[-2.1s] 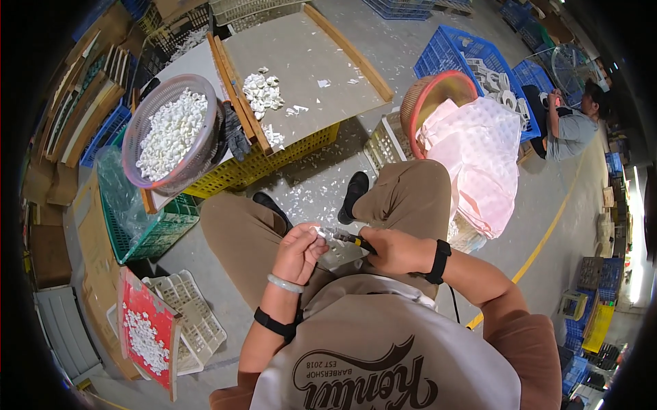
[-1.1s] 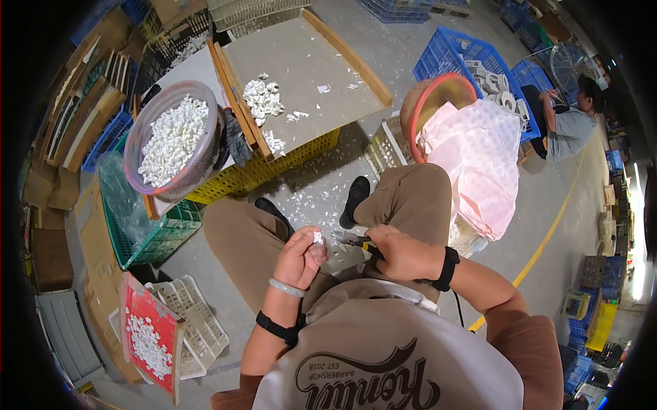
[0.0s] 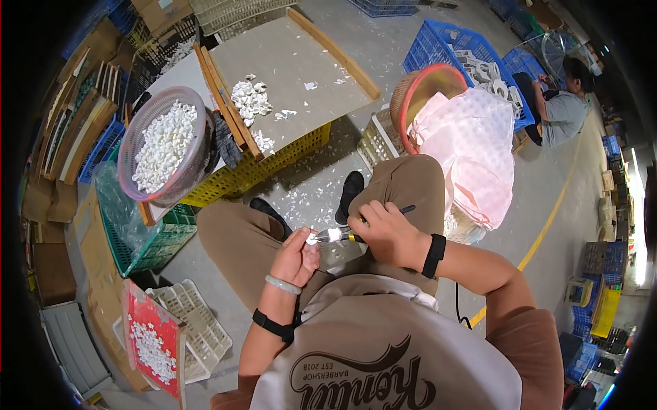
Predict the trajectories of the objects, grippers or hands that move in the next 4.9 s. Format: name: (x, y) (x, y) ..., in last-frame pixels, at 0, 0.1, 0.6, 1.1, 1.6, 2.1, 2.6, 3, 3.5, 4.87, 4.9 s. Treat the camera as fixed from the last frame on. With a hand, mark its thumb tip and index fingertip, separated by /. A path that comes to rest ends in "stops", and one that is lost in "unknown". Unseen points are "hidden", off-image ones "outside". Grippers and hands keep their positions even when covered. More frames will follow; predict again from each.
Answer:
right hand: (374, 237)/(359, 225) (376, 238)/(358, 224) (375, 240)/(363, 232) (374, 242)/(362, 230) (377, 254)/(367, 240) (378, 252)/(365, 238) (378, 247)/(365, 235) (379, 252)/(368, 238) (378, 257)/(364, 235) (371, 257)/(364, 242) (370, 257)/(364, 242)

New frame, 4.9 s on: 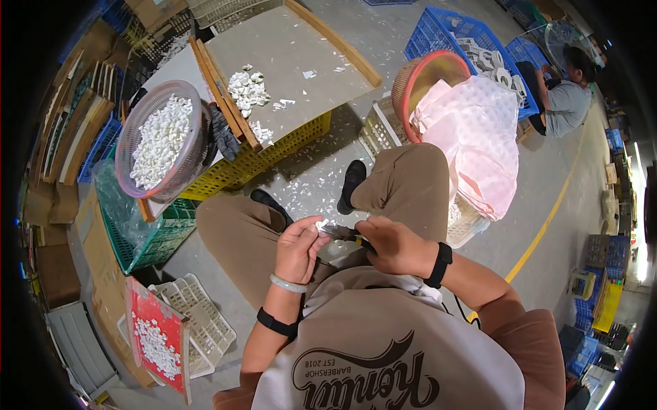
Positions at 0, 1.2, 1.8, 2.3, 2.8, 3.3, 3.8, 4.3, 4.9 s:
black and yellow cutting pliers: (357, 238) (356, 240) (357, 234) (365, 227) (363, 210) (324, 155) (292, 130) (285, 122) (317, 189)
small white plastic part: (322, 227) (319, 227) (303, 227) (272, 210) hidden hidden hidden hidden hidden
left hand: (313, 227)/(320, 218) (311, 230)/(314, 220) (298, 224)/(304, 219) (266, 209)/(273, 205) (249, 189)/(258, 179) (293, 208)/(301, 201) (294, 205)/(301, 203) (295, 205)/(303, 205) (265, 176)/(273, 170)
right hand: (373, 249)/(366, 234) (369, 251)/(366, 239) (370, 252)/(363, 238) (369, 244)/(365, 236) (366, 229)/(361, 222) (329, 172)/(316, 163) (293, 137)/(286, 139) (288, 129)/(282, 132) (332, 204)/(317, 203)

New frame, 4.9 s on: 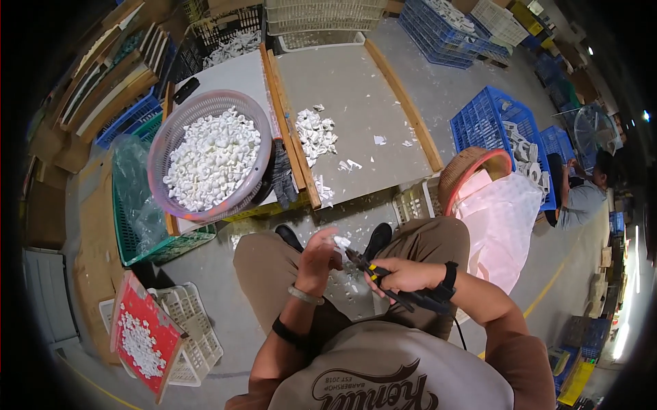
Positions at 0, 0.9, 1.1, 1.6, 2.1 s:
black and yellow cutting pliers: (373, 271) (395, 318) (392, 319) (392, 317) (396, 315)
small white plastic part: (341, 243) (352, 298) (357, 301) (364, 303) (366, 307)
left hand: (324, 243)/(331, 238) (343, 296)/(352, 287) (348, 300)/(357, 293) (354, 301)/(362, 295) (361, 305)/(365, 296)
right hand: (383, 288)/(369, 284) (401, 337)/(394, 330) (401, 337)/(392, 323) (400, 334)/(391, 319) (406, 331)/(396, 319)

